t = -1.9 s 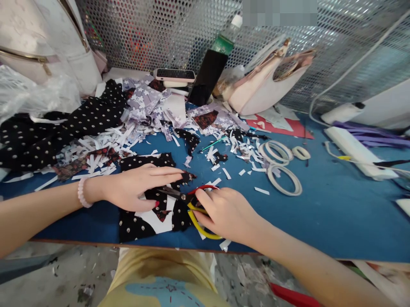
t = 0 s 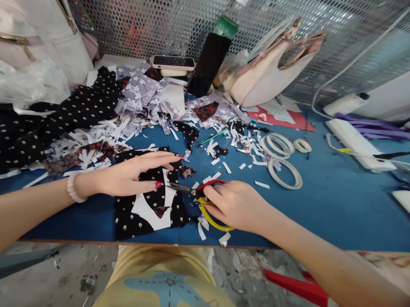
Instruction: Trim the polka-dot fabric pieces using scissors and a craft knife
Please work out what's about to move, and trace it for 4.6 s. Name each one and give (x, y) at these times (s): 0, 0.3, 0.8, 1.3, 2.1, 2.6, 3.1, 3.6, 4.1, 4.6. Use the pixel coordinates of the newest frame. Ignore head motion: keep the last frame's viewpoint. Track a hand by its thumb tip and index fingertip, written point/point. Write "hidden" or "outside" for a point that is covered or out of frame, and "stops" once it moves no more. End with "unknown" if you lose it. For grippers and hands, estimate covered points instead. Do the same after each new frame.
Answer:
scissors with red and yellow handles: (199, 195) (198, 195) (198, 195) (208, 182) (203, 192) (197, 196) (193, 202) stops
black polka-dot fabric piece with white paper template: (150, 200) (150, 199) (148, 195) (143, 204) (132, 217) (128, 220) (124, 222) (123, 221) (129, 221) (129, 220)
left hand: (157, 181)/(183, 160) (158, 180)/(183, 159) (156, 163)/(171, 147) (157, 191)/(172, 160) (149, 211)/(180, 171) (147, 213)/(178, 175) (145, 193)/(176, 178) (147, 192)/(174, 180) (166, 216)/(159, 213) (168, 207)/(162, 213)
right hand: (203, 199)/(208, 197) (201, 198)/(206, 196) (203, 198)/(208, 197) (214, 180)/(210, 176) (208, 192)/(205, 184) (200, 197)/(201, 191) (197, 201)/(201, 196) (194, 201)/(197, 195) (201, 201)/(204, 196) (199, 204)/(201, 197)

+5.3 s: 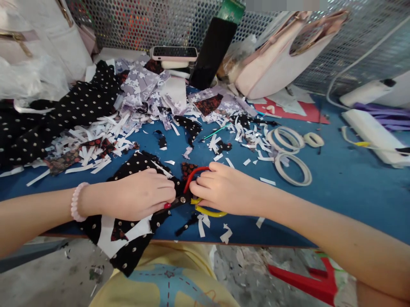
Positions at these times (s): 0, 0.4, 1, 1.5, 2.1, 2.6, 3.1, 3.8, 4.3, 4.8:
scissors with red and yellow handles: (189, 197) (187, 198) (184, 197) (182, 198) (181, 200) (215, 157) (220, 151) (199, 183) (197, 187) (194, 187)
black polka-dot fabric piece with white paper template: (129, 217) (129, 217) (127, 216) (127, 217) (124, 218) (127, 217) (137, 194) (144, 193) stops
left hand: (170, 203)/(165, 207) (168, 203)/(163, 208) (169, 201)/(164, 207) (169, 200)/(163, 207) (167, 190)/(164, 198) (153, 213)/(170, 223) (150, 206)/(176, 184) (163, 197)/(167, 162) stops
right hand: (194, 199)/(196, 191) (191, 201)/(193, 190) (189, 194)/(190, 187) (187, 194)/(187, 188) (183, 202)/(188, 191) (217, 163)/(219, 157) (221, 155)/(225, 151) (204, 188)/(207, 182) (203, 192)/(209, 191) (198, 189)/(204, 187)

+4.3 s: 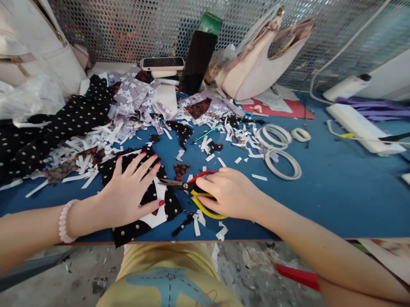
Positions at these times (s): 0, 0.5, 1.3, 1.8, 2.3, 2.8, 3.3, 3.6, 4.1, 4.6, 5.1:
scissors with red and yellow handles: (192, 188) (189, 188) (187, 187) (195, 180) (210, 154) (210, 155) (209, 155) (209, 155) (209, 155) (209, 155) (213, 151)
black polka-dot fabric piece with white paper template: (140, 196) (140, 197) (140, 196) (139, 197) (140, 199) (136, 200) (134, 204) (130, 208) (130, 210) (123, 193) (122, 166)
left hand: (160, 198)/(160, 166) (161, 198)/(160, 166) (161, 198)/(161, 166) (160, 198)/(160, 166) (150, 176)/(151, 151) (144, 164)/(140, 150) (143, 156)/(143, 152) (141, 152)/(137, 155) (131, 198)/(145, 168) (127, 183)/(119, 159) (108, 147)/(96, 139)
right hand: (197, 193)/(203, 191) (193, 190)/(199, 188) (190, 190)/(198, 189) (196, 183)/(202, 180) (210, 157)/(216, 155) (210, 158)/(215, 156) (209, 159)/(215, 156) (209, 158)/(214, 156) (208, 158)/(214, 155) (208, 159)/(214, 155) (212, 154)/(216, 152)

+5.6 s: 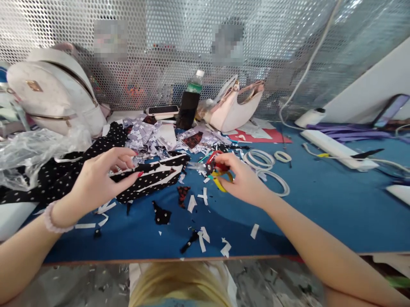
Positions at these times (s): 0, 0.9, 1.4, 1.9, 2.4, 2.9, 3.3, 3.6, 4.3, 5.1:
scissors with red and yellow handles: (211, 169) (187, 165) (181, 163) (179, 164) (178, 163) (176, 164) (173, 164) stops
black polka-dot fabric piece with white paper template: (151, 177) (148, 181) (149, 180) (145, 181) stops
left hand: (137, 171)/(136, 157) (136, 169)/(139, 169) (136, 168)/(138, 166) (132, 165)/(135, 162) (123, 160)/(129, 161) (123, 161)/(129, 160) (122, 160)/(127, 158) (122, 160)/(127, 158) stops
right hand: (215, 175)/(212, 166) (192, 167)/(189, 159) (183, 166)/(184, 157) (178, 168)/(179, 156) (176, 171)/(179, 158) (174, 168)/(178, 157) (171, 171)/(175, 157) (173, 164)/(175, 157) (171, 168)/(173, 156) (171, 164)/(172, 156)

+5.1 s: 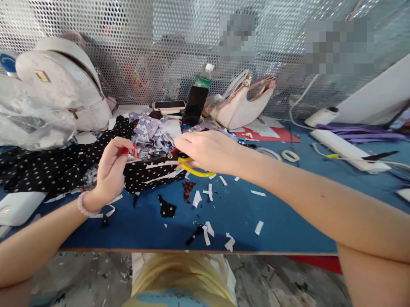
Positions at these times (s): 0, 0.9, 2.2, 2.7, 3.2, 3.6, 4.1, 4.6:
scissors with red and yellow handles: (178, 158) (193, 154) (197, 160) (184, 158) (180, 157) (176, 156) (174, 155) (173, 155)
left hand: (128, 153)/(133, 151) (132, 151)/(137, 151) (146, 165)/(158, 158) (146, 165)/(157, 155) (146, 163)/(156, 153) (147, 164)/(155, 151) stops
right hand: (178, 158)/(180, 150) (187, 160)/(198, 149) (194, 166)/(205, 156) (184, 165)/(191, 154) (182, 160)/(183, 151) (181, 157)/(179, 149) (175, 156)/(177, 148) (173, 157)/(176, 148)

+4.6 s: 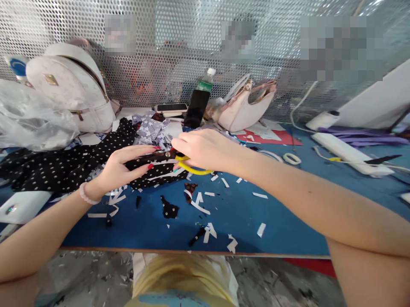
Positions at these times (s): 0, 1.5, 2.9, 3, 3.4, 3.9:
scissors with red and yellow handles: (176, 156) (170, 149) (196, 155) (196, 155) (205, 160) (213, 172)
black polka-dot fabric piece with white paper template: (156, 171) (156, 172) (160, 169) (160, 169) (158, 163) (156, 158)
left hand: (150, 163)/(157, 150) (148, 160)/(147, 156) (151, 163)/(156, 155) (151, 162)/(156, 155) (145, 154)/(148, 145) (141, 145)/(141, 137)
right hand: (177, 158)/(179, 150) (164, 153)/(175, 145) (195, 158)/(204, 153) (195, 159)/(204, 153) (202, 165)/(209, 159) (190, 137)/(184, 123)

